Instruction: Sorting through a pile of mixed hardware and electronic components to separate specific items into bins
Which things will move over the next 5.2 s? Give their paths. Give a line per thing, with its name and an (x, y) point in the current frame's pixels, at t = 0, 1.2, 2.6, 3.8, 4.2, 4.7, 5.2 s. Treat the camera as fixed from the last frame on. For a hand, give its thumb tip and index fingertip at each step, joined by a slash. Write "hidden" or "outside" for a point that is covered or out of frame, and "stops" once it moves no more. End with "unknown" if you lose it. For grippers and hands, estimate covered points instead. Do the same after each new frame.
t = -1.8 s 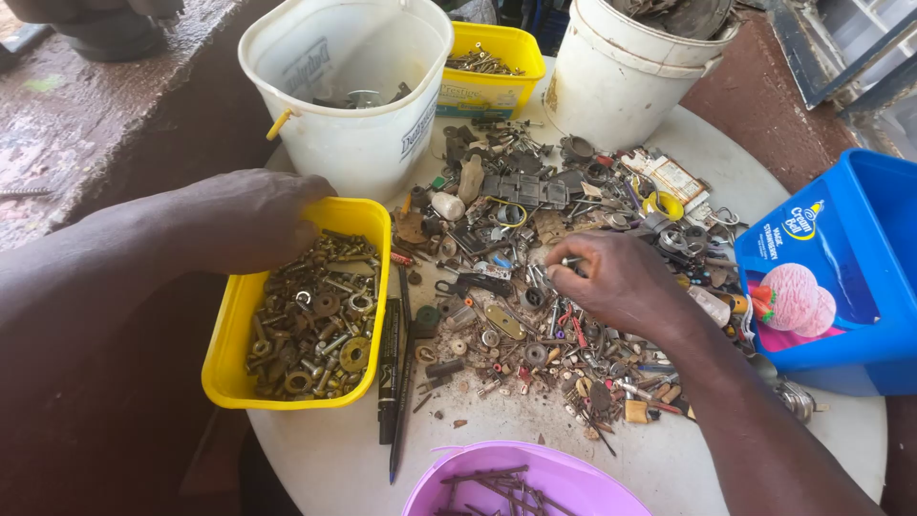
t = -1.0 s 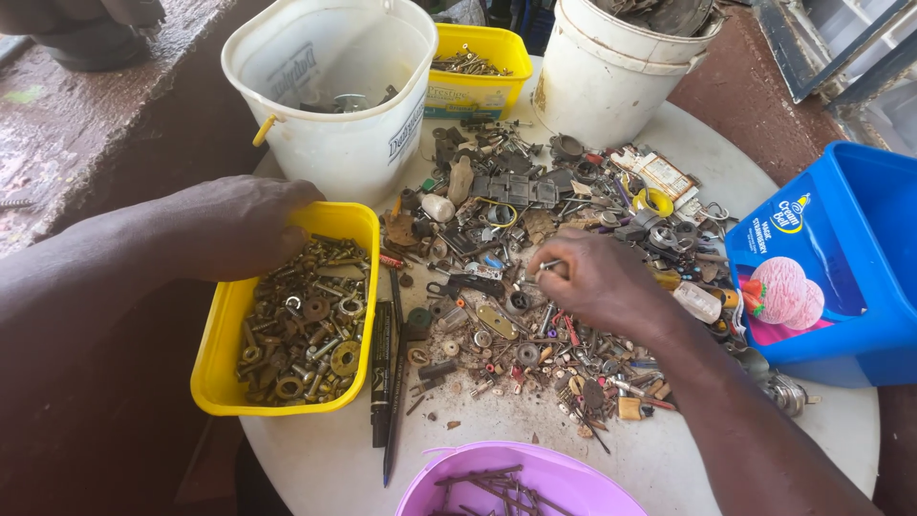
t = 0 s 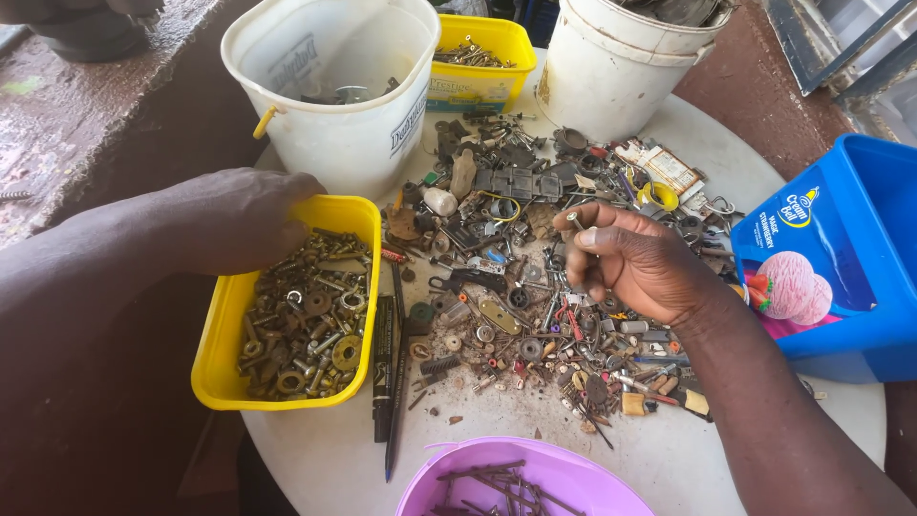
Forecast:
bunch of small metal screws: (579, 229) (554, 277) (557, 247) hidden hidden hidden (613, 238)
right hand: (585, 245)/(560, 228) (535, 292)/(530, 297) (542, 260)/(539, 268) (582, 253)/(574, 259) (600, 256)/(567, 251) (585, 251)/(580, 254) (612, 228)/(597, 209)

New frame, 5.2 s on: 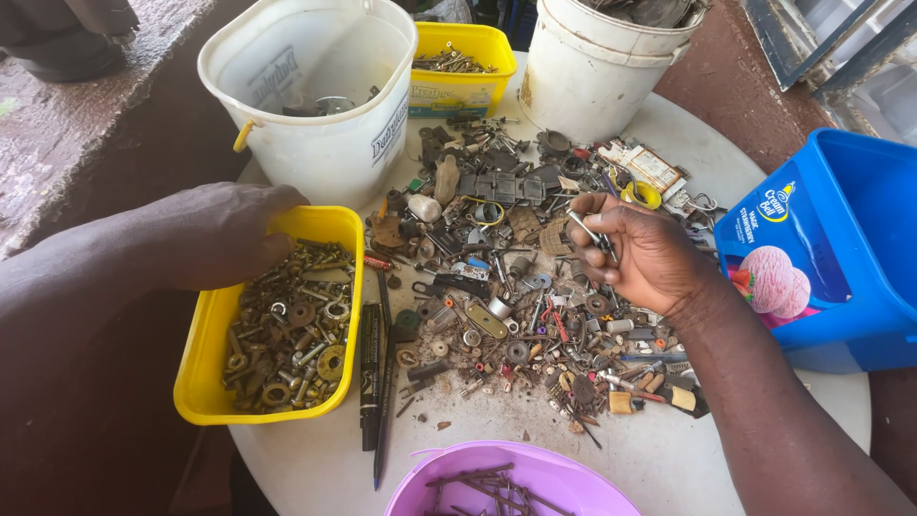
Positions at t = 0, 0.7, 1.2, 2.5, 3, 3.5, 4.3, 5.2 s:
bunch of small metal screws: (595, 236) (526, 254) hidden (809, 193) hidden hidden hidden hidden
right hand: (593, 226)/(579, 208) (512, 255)/(500, 258) (531, 262)/(525, 274) (795, 148)/(779, 169) (808, 162)/(798, 149) (527, 277)/(525, 257) (563, 275)/(525, 280) (626, 236)/(609, 216)

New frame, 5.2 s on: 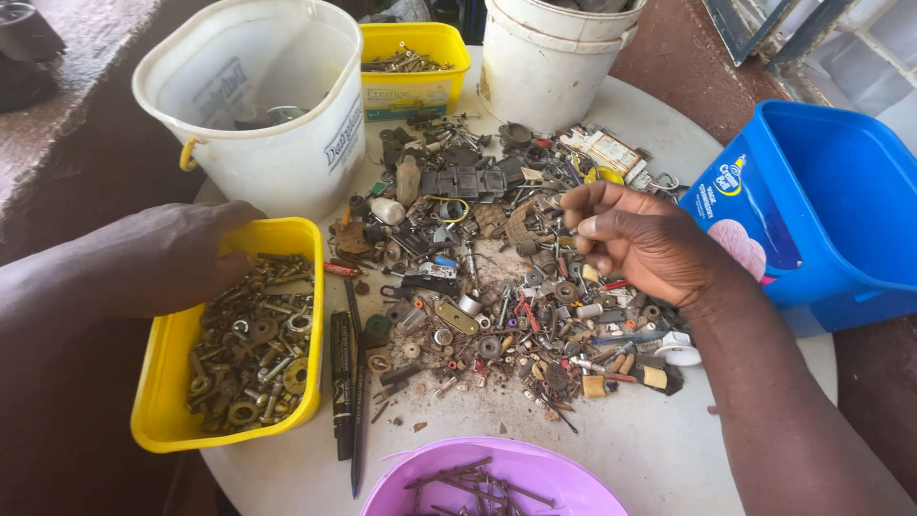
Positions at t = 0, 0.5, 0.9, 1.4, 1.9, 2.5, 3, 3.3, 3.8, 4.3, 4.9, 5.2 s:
right hand: (589, 228)/(571, 209) (630, 206)/(609, 190) (649, 180)/(623, 163) (536, 272)/(524, 268) (543, 256)/(536, 242) (530, 322)/(519, 323) (523, 296)/(512, 291) (540, 301)/(526, 304) (520, 296)/(501, 292) (528, 274)/(542, 276) (550, 253)/(532, 259) (520, 289)/(512, 291)

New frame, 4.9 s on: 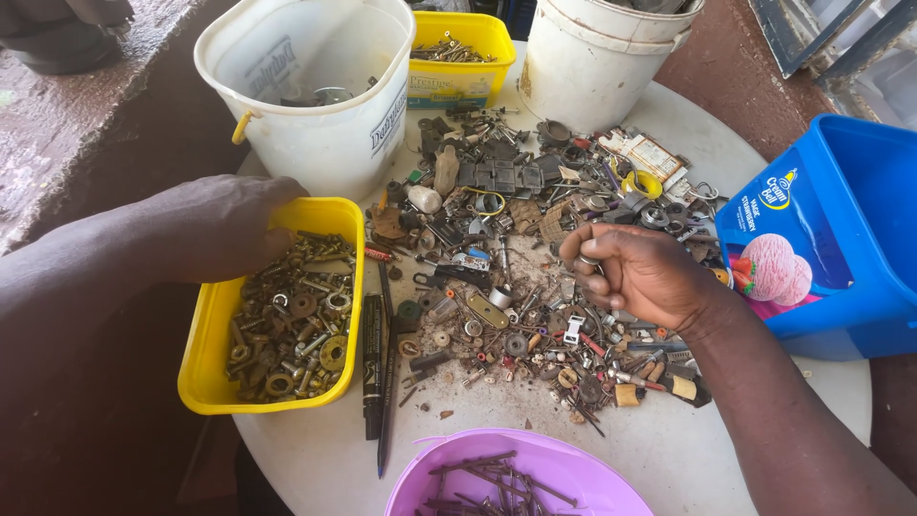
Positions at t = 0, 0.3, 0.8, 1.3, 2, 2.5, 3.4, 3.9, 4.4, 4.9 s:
bunch of metal washers: (590, 262) (597, 274) hidden hidden hidden hidden hidden hidden (568, 258) (615, 261)
left hand: (281, 237)/(293, 211) (281, 235)/(294, 207) (284, 234)/(290, 207) (276, 232)/(288, 210) (282, 232)/(298, 191) (282, 229)/(299, 190) (278, 227)/(298, 202) (272, 228)/(293, 211) (271, 229)/(291, 212) (281, 228)/(298, 205)
right hand: (589, 251)/(569, 256) (557, 283)/(548, 285) (550, 301)/(541, 306) (564, 291)/(540, 288) (505, 251)/(511, 259) (524, 251)/(522, 258) (617, 206)/(609, 217) (531, 275)/(527, 289) (562, 220)/(536, 234) (594, 243)/(567, 238)

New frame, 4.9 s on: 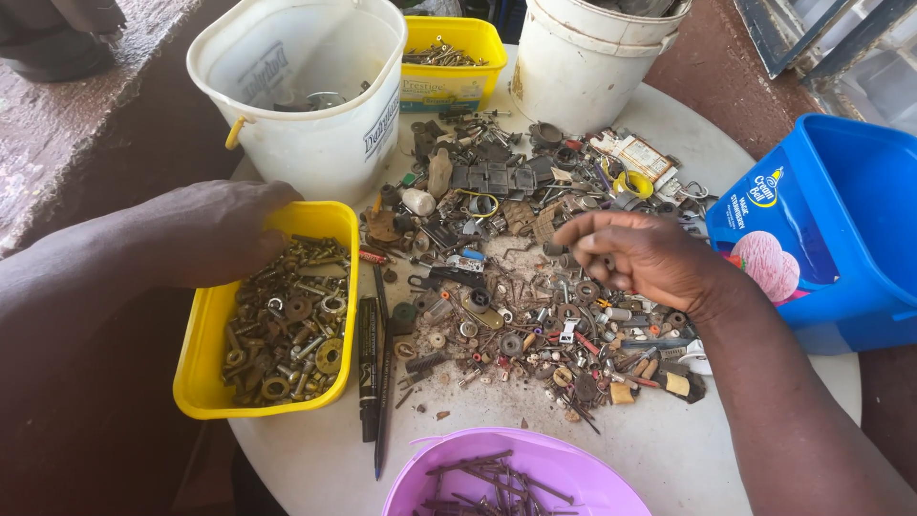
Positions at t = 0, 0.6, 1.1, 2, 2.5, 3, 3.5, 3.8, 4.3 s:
bunch of metal washers: (608, 264) hidden hidden hidden (623, 270) (612, 266) (307, 318) (316, 310) (316, 310)
right hand: (586, 247)/(560, 241) (557, 281)/(561, 292) (559, 291)/(567, 291) (560, 321)/(565, 325) (604, 258)/(581, 265) (586, 291)/(591, 293) (286, 341)/(292, 335) (409, 290)/(390, 284) (525, 304)/(508, 304)

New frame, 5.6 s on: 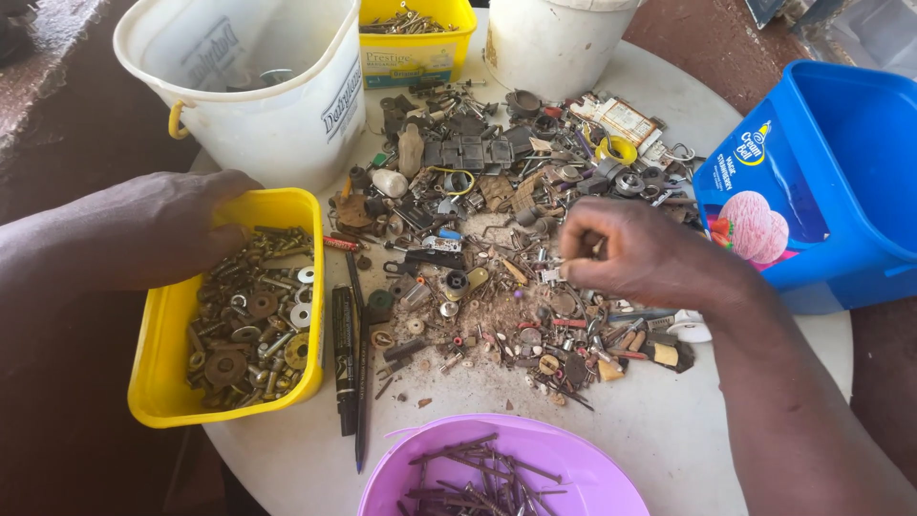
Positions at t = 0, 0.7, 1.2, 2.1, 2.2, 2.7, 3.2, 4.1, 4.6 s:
right hand: (569, 267)/(571, 264) (552, 323)/(552, 316) (533, 337)/(541, 334) (600, 330)/(623, 336) (592, 329)/(614, 336) (551, 322)/(549, 309) (501, 350)/(491, 333) (512, 325)/(515, 328) (527, 322)/(514, 318)

